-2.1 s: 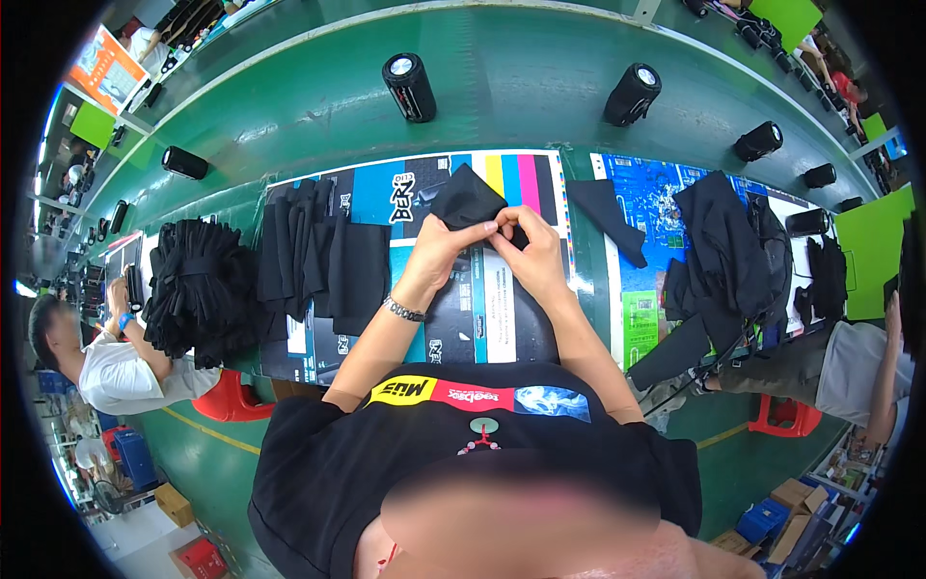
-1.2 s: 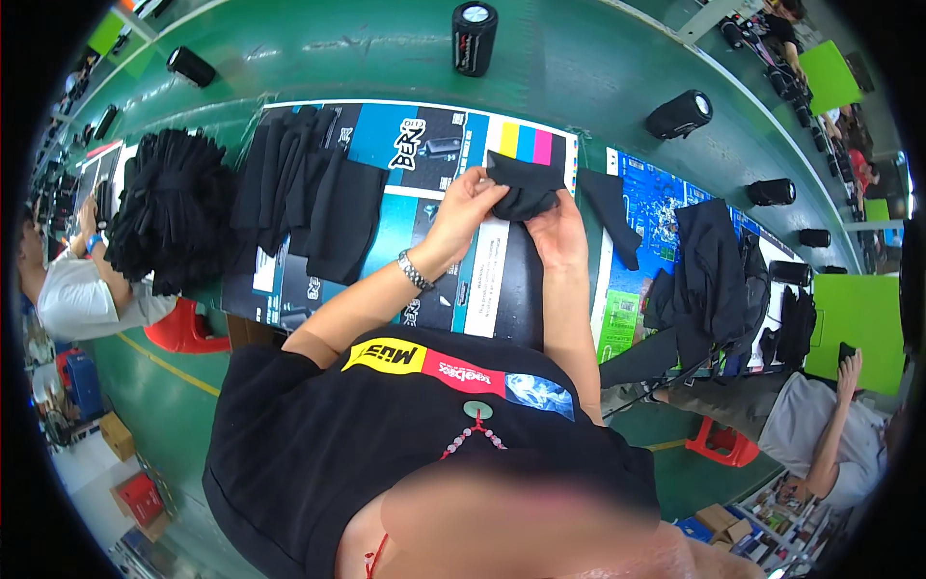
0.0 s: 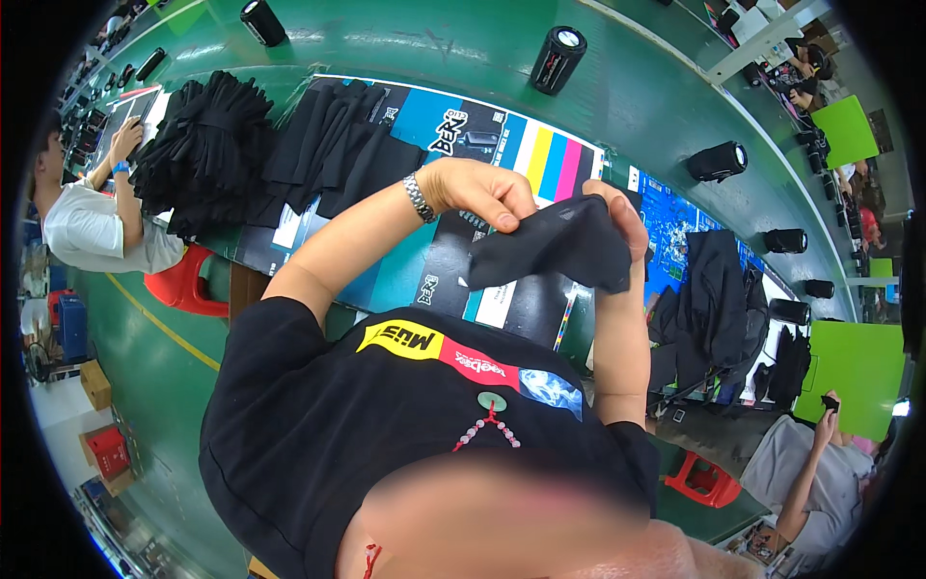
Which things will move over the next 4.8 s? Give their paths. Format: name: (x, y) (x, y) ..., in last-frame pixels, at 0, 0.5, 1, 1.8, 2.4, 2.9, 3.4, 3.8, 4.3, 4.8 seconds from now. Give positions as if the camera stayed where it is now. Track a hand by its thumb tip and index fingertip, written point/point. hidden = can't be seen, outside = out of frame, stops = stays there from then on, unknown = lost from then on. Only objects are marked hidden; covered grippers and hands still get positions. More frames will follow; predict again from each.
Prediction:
black fabric sleeve: (557, 243) (566, 214) (597, 134) (603, 67) (624, 85) (627, 101) (637, 115) (617, 83) (591, 46) (612, 54)
black cylindrical speaker: (557, 59) (557, 59) (557, 59) (557, 59) (557, 59) (663, 81) (671, 90) (659, 62) (616, 35) (633, 53)
left hand: (489, 224)/(501, 250) (550, 194)/(549, 183) (576, 97)/(580, 108) (587, 58)/(584, 60) (598, 71)/(593, 81) (626, 81)/(624, 90) (621, 72)/(620, 76) (608, 46)/(612, 50) (567, 15)/(571, 14) (608, 52)/(596, 43)
right hand: (618, 197)/(592, 218) (580, 188)/(563, 195) (617, 126)/(600, 112) (622, 81)/(616, 78) (638, 88)/(626, 99) (639, 105)/(634, 118) (639, 128)/(642, 135) (633, 103)/(623, 118) (563, 71)/(596, 56) (574, 66)/(607, 70)

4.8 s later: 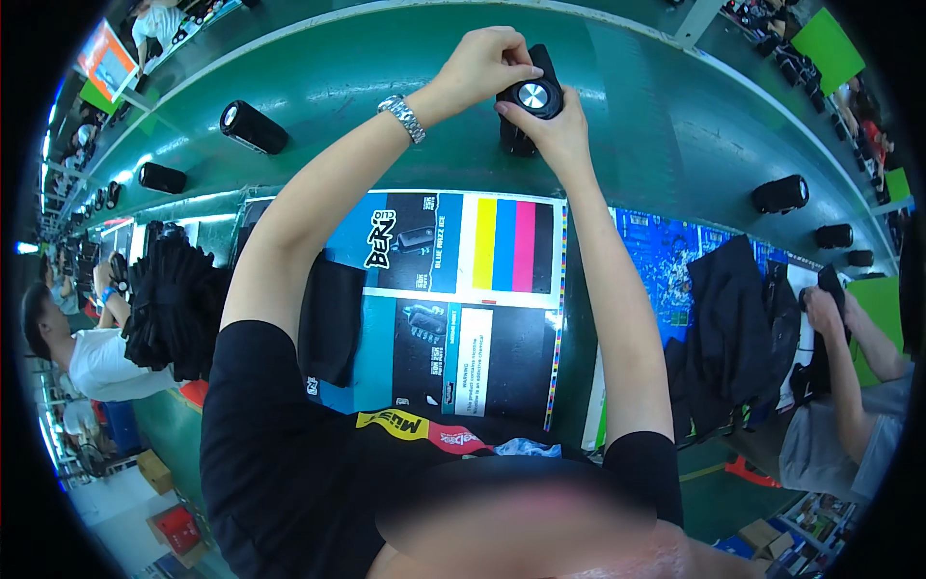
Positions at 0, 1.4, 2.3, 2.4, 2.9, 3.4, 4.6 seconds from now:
black fabric sleeve: (537, 81) (587, 108) (633, 162) (619, 157) (633, 288) stops
black cylindrical speaker: (528, 113) (585, 121) (638, 156) (625, 150) (638, 285) stops
black fabric sleeve: (600, 278) (600, 278) (600, 278) (600, 278) (602, 262) (464, 296) (473, 277)
left hand: (538, 72)/(521, 65) (543, 48)/(584, 77) (577, 96)/(590, 115) (565, 92)/(572, 104) (577, 228)/(579, 217) (433, 236)/(439, 235) (451, 263)/(446, 242)
right hand: (501, 107)/(549, 90) (624, 77)/(586, 77) (639, 120)/(618, 120) (657, 124)/(632, 128) (600, 277)/(614, 259) (498, 260)/(493, 249) (489, 276)/(509, 271)

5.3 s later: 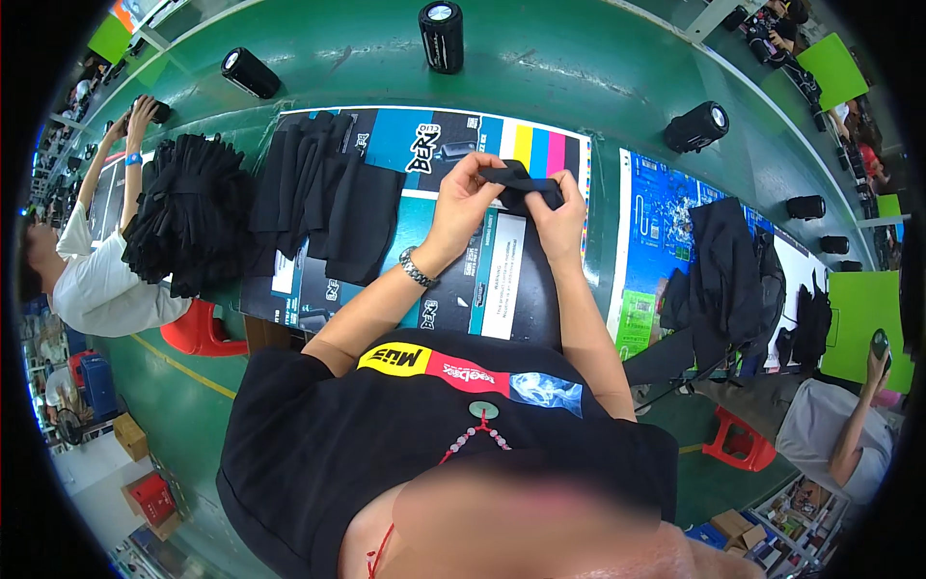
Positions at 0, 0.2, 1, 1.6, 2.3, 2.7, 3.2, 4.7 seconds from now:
black fabric sleeve: (522, 187) (529, 172) (537, 180) (568, 175) (521, 209) (535, 242) (533, 276) (585, 44)
left hand: (505, 180)/(503, 165) (501, 184)/(501, 166) (500, 179)/(516, 175) (530, 199)/(535, 186) (479, 160)/(492, 197) (479, 218)/(489, 251) (486, 275)/(461, 266) (563, 27)/(563, 29)
right hand: (529, 190)/(543, 188) (564, 178)/(586, 174) (564, 170)/(553, 160) (584, 163)/(564, 151) (566, 195)/(540, 190) (611, 200)/(574, 224) (587, 271)/(554, 273) (616, 41)/(616, 41)

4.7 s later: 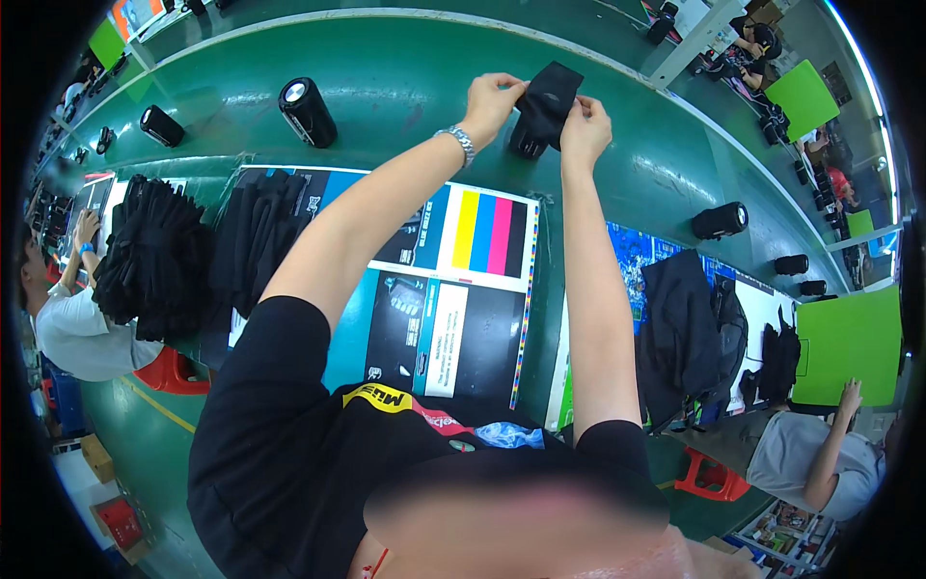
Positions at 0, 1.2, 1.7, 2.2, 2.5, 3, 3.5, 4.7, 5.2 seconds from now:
black fabric sleeve: (548, 101) (585, 140) (586, 146) (584, 125) (618, 112) (614, 113) (630, 129) (599, 149) (679, 181)
black cylindrical speaker: (531, 133) (584, 144) (590, 141) (587, 124) (617, 119) (609, 126) (618, 139) (601, 147) (682, 179)
left hand: (527, 85)/(527, 86) (582, 115)/(588, 124) (572, 128)/(568, 113) (573, 83)/(579, 87) (532, 73)/(537, 73) (593, 100)/(584, 90) (613, 108)/(605, 101) (581, 140)/(577, 143) (323, 264)/(303, 258)
right hand: (579, 98)/(580, 98) (608, 145)/(597, 149) (596, 165)/(596, 169) (605, 146)/(576, 163) (589, 121)/(600, 116) (572, 125)/(600, 123) (589, 124)/(603, 124) (639, 146)/(628, 143) (623, 164)/(610, 159)

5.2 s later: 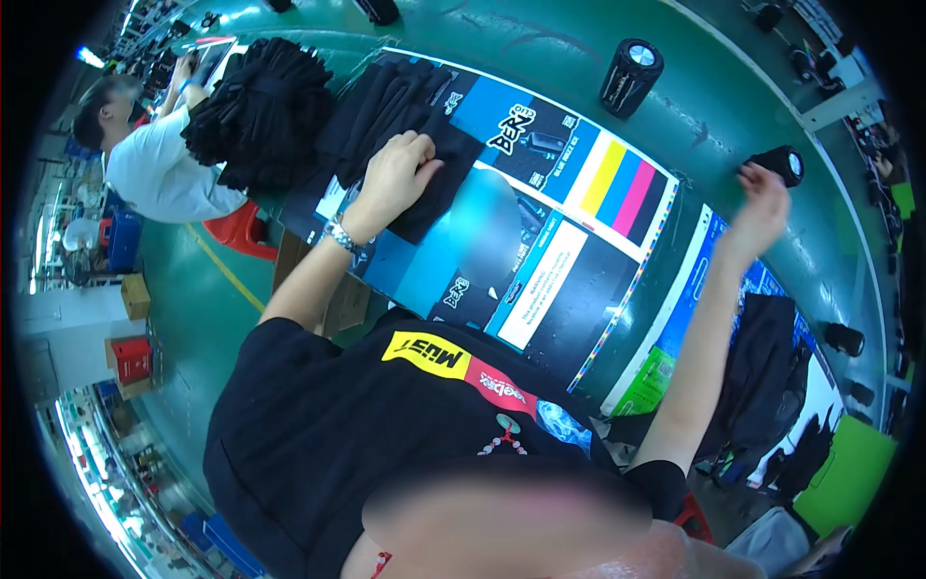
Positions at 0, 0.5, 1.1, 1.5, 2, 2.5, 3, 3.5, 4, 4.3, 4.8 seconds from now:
black fabric sleeve: (437, 181) (557, 163) (605, 193) (678, 113) (693, 110) (714, 117) (710, 118) (727, 156) (719, 180) (723, 178) (735, 162)
black cylindrical speaker: (631, 78) (631, 78) (631, 78) (631, 78) (631, 78) (631, 78) (631, 78) (753, 161) (742, 174) (749, 178) (772, 166)
left hand: (448, 163)/(428, 152) (539, 140)/(551, 132) (604, 165)/(616, 166) (677, 69)/(683, 73) (700, 69)/(702, 80) (705, 84)/(713, 98) (699, 96)/(694, 105) (744, 136)/(743, 153) (717, 151)/(721, 145) (736, 118)/(745, 131) (741, 92)/(763, 143)
right hand: (772, 181)/(760, 172) (578, 158)/(569, 155) (645, 178)/(639, 162) (722, 115)/(724, 111) (735, 124)/(726, 133) (751, 126)/(740, 130) (730, 137)/(725, 141) (756, 172)/(748, 169) (739, 192)/(735, 199) (744, 192)/(743, 199) (751, 183)/(743, 155)

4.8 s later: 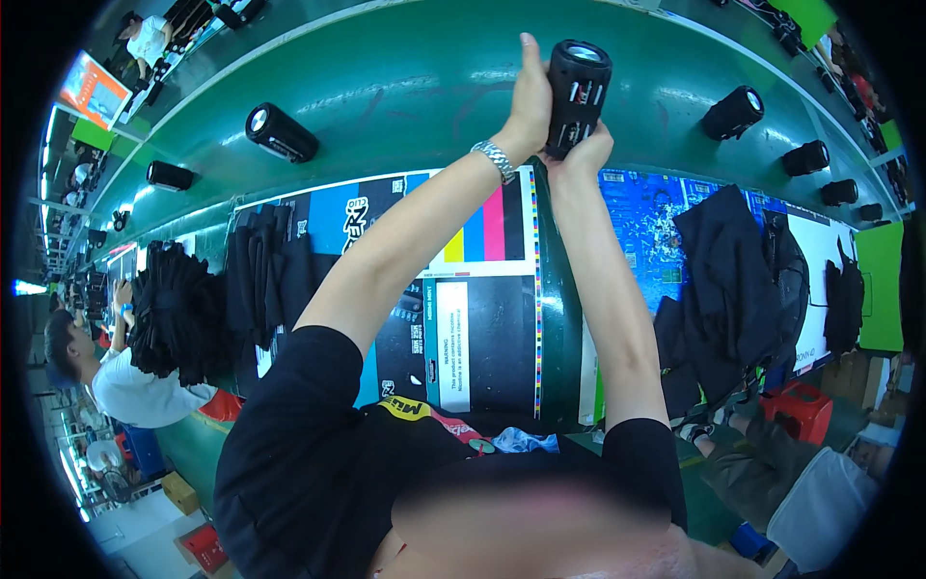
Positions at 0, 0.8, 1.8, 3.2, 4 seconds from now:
black fabric sleeve: (574, 106) (520, 55) (539, 178) stops
black cylindrical speaker: (576, 98) (525, 78) (583, 97) stops
black fabric sleeve: hidden hidden hidden (338, 238) (456, 260)
black fabric sleeve: hidden hidden hidden (359, 302) (342, 250)
left hand: (525, 38)/(586, 67) (519, 25)/(530, 31) (494, 1)/(515, 11) (329, 260)/(326, 254) (304, 241)/(326, 225)
right hand: (602, 113)/(577, 93) (522, 91)/(550, 36) (645, 38)/(594, 37) (393, 228)/(408, 211) (459, 210)/(446, 206)

